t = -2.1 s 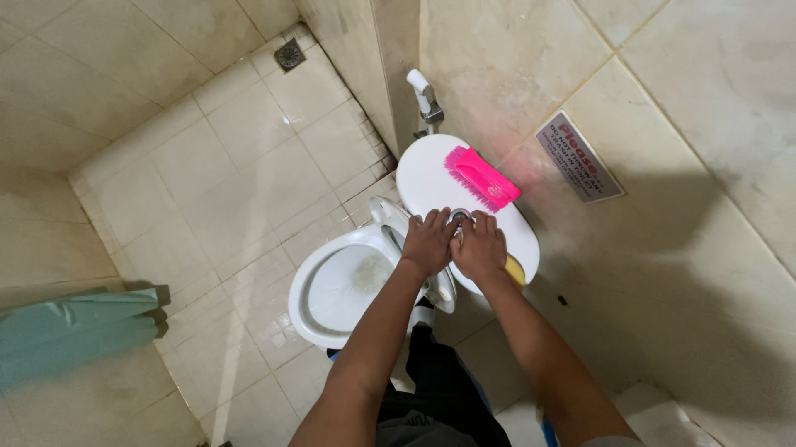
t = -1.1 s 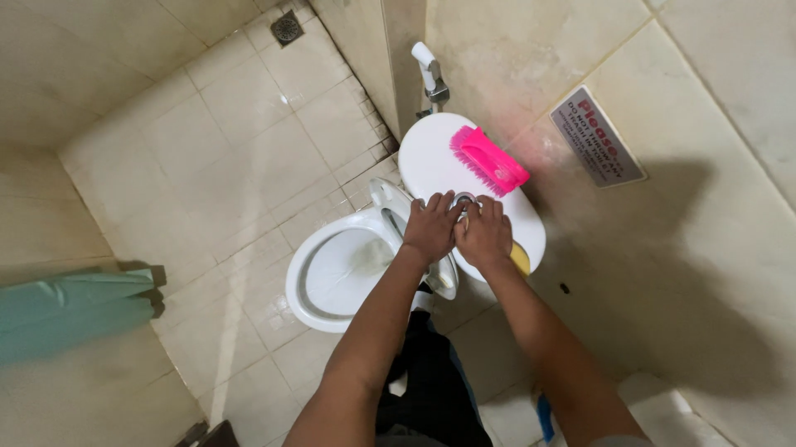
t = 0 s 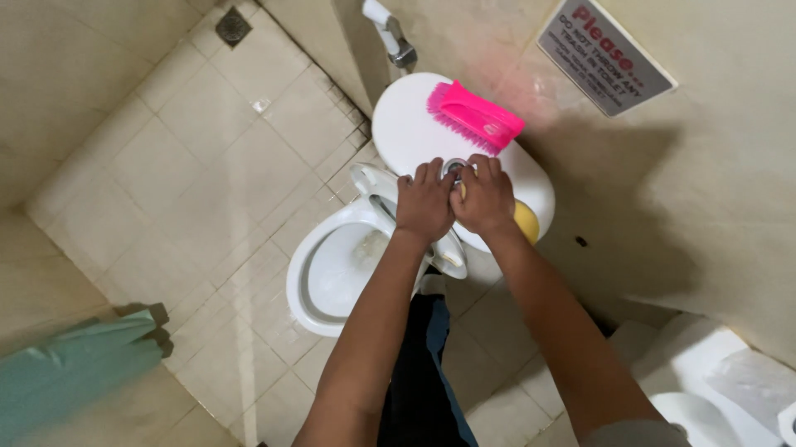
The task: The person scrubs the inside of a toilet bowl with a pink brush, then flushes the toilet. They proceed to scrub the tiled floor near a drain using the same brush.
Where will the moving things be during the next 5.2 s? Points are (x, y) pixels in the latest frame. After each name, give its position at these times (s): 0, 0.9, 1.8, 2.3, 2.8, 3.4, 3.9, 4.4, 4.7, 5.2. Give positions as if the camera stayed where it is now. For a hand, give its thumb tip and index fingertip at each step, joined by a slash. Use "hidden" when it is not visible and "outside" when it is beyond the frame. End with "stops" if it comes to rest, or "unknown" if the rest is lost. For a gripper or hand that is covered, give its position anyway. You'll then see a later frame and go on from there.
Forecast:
left hand: (455, 196)/(454, 172) (457, 193)/(454, 170) (458, 194)/(455, 172) (458, 194)/(456, 173) (458, 193)/(454, 168) (456, 195)/(456, 173) (457, 195)/(456, 174) (456, 196)/(454, 174) (450, 201)/(448, 175) (421, 220)/(409, 186)
right hand: (456, 191)/(463, 175) (457, 192)/(464, 174) (457, 192)/(465, 175) (457, 192)/(464, 176) (458, 193)/(465, 172) (457, 194)/(463, 176) (457, 193)/(464, 176) (457, 192)/(462, 172) (456, 193)/(458, 173) (423, 212)/(420, 188)

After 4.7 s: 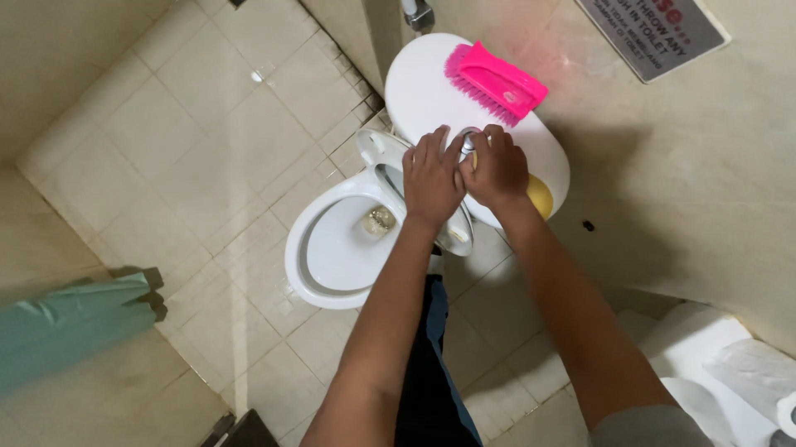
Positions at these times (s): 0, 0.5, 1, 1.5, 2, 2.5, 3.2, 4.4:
white toilet lid with seat: (405, 187) (405, 187) (400, 207) (364, 233) (348, 245) (352, 243) (352, 241) (347, 256)
left hand: (463, 166)/(463, 139) (431, 185)/(421, 148) (392, 219)/(378, 183) (318, 274)/(283, 249) (280, 296)/(256, 284) (288, 291)/(273, 286) (307, 286)/(283, 293) (265, 277)/(228, 245)
right hand: (468, 160)/(472, 139) (435, 175)/(434, 149) (394, 212)/(384, 201) (336, 273)/(322, 249) (303, 298)/(275, 281) (319, 288)/(295, 278) (322, 274)/(299, 264) (273, 271)/(238, 250)

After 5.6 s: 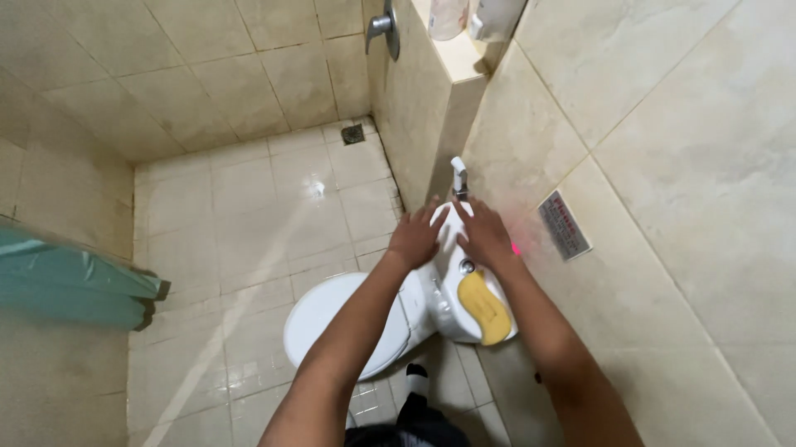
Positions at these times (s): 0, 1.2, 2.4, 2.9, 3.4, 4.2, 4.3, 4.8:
pink scrub brush: (507, 242) (394, 237) (83, 337) (106, 181) (156, 128) (240, 107) (244, 93) (262, 58)
left hand: (435, 244)/(445, 205) (378, 277)/(370, 243) (23, 362)/(3, 360) (70, 176)/(58, 148) (119, 116)/(117, 89) (211, 89)/(221, 70) (219, 72)/(229, 54) (237, 37)/(250, 18)
right hand: (457, 238)/(456, 199) (404, 238)/(392, 227) (76, 335)/(53, 325) (90, 162)/(70, 151) (142, 111)/(136, 100) (219, 86)/(222, 63) (226, 74)/(226, 49) (251, 38)/(253, 18)

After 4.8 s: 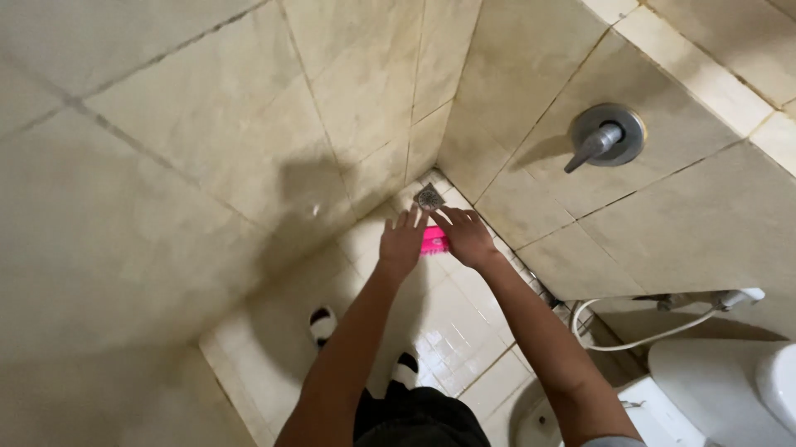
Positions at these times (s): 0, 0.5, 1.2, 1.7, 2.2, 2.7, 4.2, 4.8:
pink scrub brush: (430, 240) (468, 181) (468, 219) (453, 222) (452, 239) (451, 240) (443, 239) (442, 240)
left hand: (413, 241)/(423, 207) (454, 172)/(475, 153) (457, 213)/(477, 203) (449, 213)/(465, 207) (447, 233)/(460, 232) (443, 241)/(456, 235) (436, 234)/(449, 231) (433, 238)/(448, 232)
right hand: (444, 241)/(434, 211) (483, 186)/(483, 157) (472, 221)/(483, 206) (456, 225)/(466, 217) (456, 245)/(459, 237) (449, 243)/(459, 236) (441, 248)/(451, 237) (439, 249)/(450, 239)

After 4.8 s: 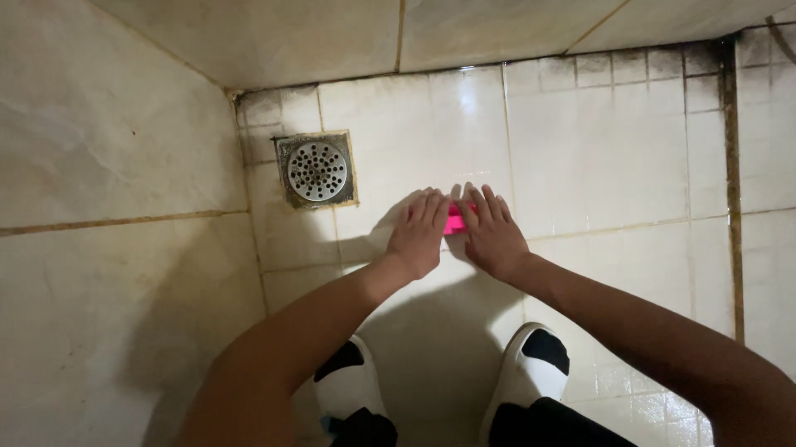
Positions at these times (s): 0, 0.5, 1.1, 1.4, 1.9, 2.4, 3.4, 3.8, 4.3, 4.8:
pink scrub brush: (453, 220) (452, 206) (451, 203) (448, 186) (441, 202) (439, 207) (436, 164) (435, 189) stops
left hand: (434, 239)/(443, 193) (433, 223)/(443, 181) (438, 217)/(439, 175) (429, 197)/(440, 158) (422, 215)/(432, 177) (415, 221)/(429, 179) (423, 178)/(422, 131) (414, 207)/(424, 163) stops
right hand: (470, 242)/(462, 198) (469, 224)/(463, 182) (462, 225)/(460, 180) (454, 201)/(456, 156) (456, 221)/(446, 176) (453, 229)/(446, 183) (434, 185)/(443, 136) (437, 206)/(442, 160) (445, 220)/(438, 173) (451, 212)/(443, 171)

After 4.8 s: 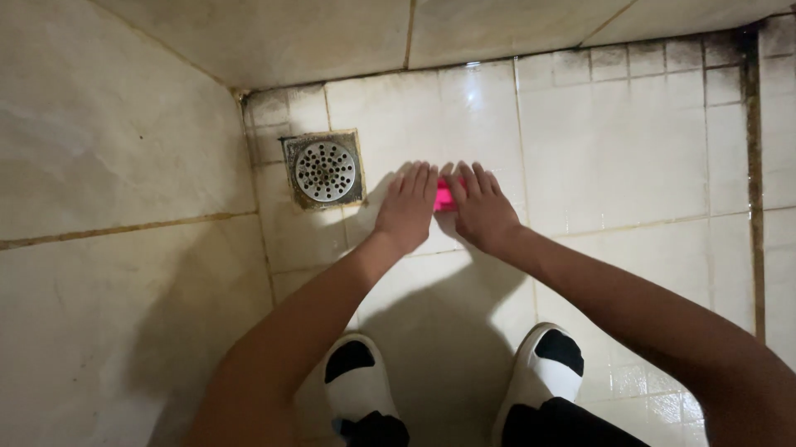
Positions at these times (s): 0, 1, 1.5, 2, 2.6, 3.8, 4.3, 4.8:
pink scrub brush: (444, 195) (452, 157) (451, 159) (450, 183) (450, 186) (458, 202) (458, 220) (455, 215)
left hand: (424, 209)/(429, 166) (432, 167)/(440, 126) (428, 163)/(445, 127) (431, 187)/(444, 153) (427, 195)/(445, 157) (429, 211)/(450, 175) (432, 231)/(451, 195) (428, 224)/(445, 187)
right hand: (461, 214)/(452, 172) (464, 176)/(458, 130) (466, 185)/(461, 131) (470, 200)/(456, 155) (469, 201)/(459, 157) (480, 224)/(466, 175) (482, 236)/(463, 194) (471, 241)/(463, 192)

